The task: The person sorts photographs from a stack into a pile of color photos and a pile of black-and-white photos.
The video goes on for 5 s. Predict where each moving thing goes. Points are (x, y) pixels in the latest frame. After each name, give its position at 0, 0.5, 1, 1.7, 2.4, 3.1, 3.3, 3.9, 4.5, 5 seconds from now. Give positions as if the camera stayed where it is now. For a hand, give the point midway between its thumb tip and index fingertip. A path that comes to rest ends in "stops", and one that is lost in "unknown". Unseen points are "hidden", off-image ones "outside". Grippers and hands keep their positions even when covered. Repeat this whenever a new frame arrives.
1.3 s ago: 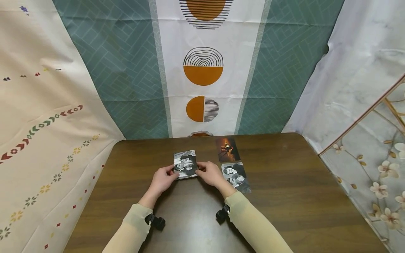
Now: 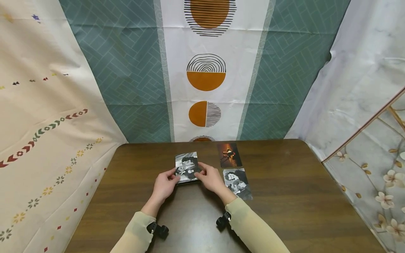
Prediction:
black-and-white portrait photo: (187, 167) (187, 165) (196, 166) (222, 172) (233, 177) (239, 182) stops
left hand: (175, 173) (177, 171) (185, 171) (211, 179) (221, 184) (227, 187) (226, 188) stops
right hand: (194, 168) (195, 167) (204, 168) (231, 171) (242, 178) (247, 184) stops

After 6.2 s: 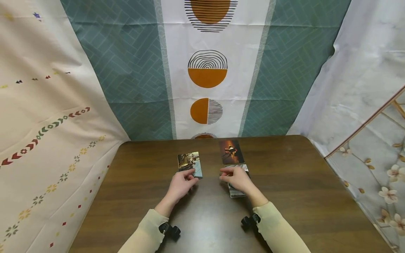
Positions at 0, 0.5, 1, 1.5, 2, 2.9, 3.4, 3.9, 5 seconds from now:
left hand: (194, 175) (178, 172) (176, 173) (177, 173) (178, 173) (178, 172) (177, 171) stops
right hand: (219, 175) (203, 173) (198, 170) (197, 169) (196, 170) (195, 168) (195, 166) stops

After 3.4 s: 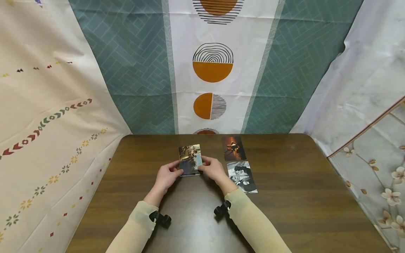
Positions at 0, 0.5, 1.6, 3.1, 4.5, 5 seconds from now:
gold and teal color photo: (190, 160) (189, 158) (191, 156) (230, 152) (235, 145) (234, 147)
left hand: (179, 166) (177, 164) (180, 163) (221, 160) (226, 152) (226, 154)
right hand: (197, 162) (196, 161) (198, 160) (238, 159) (242, 150) (241, 153)

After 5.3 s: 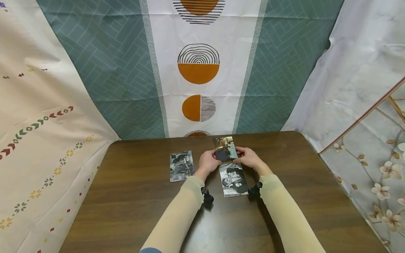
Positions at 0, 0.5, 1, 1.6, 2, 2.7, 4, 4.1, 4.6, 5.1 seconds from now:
left hand: (217, 156) (217, 156) (217, 156) (216, 153) (207, 156) (181, 165) (166, 173) (166, 173) (167, 174) (170, 175)
right hand: (232, 154) (233, 154) (233, 154) (233, 152) (232, 151) (213, 160) (192, 172) (191, 171) stops

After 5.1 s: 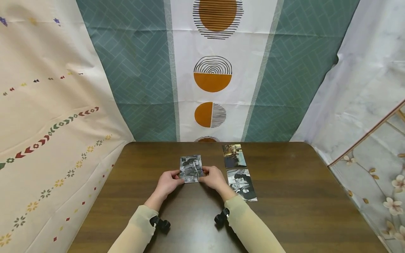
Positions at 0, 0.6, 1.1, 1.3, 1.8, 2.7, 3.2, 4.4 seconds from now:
gray black-and-white scene photo: (191, 169) (191, 169) (190, 168) (190, 167) (195, 166) (218, 171) (232, 174) (242, 182)
left hand: (180, 177) (181, 176) (179, 174) (179, 174) (183, 172) (208, 179) (221, 182) (231, 190)
right hand: (198, 173) (198, 173) (197, 171) (197, 171) (201, 171) (227, 175) (240, 177) (251, 186)

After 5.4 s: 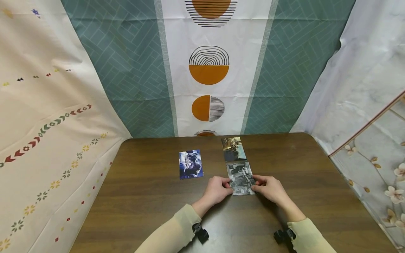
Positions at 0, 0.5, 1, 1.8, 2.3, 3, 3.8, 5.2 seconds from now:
left hand: (230, 186) (229, 186) (229, 186) (220, 179) (201, 173) (180, 170) (176, 169) (180, 169)
right hand: (250, 182) (251, 182) (251, 182) (247, 176) (231, 172) (206, 171) (200, 168) (196, 164)

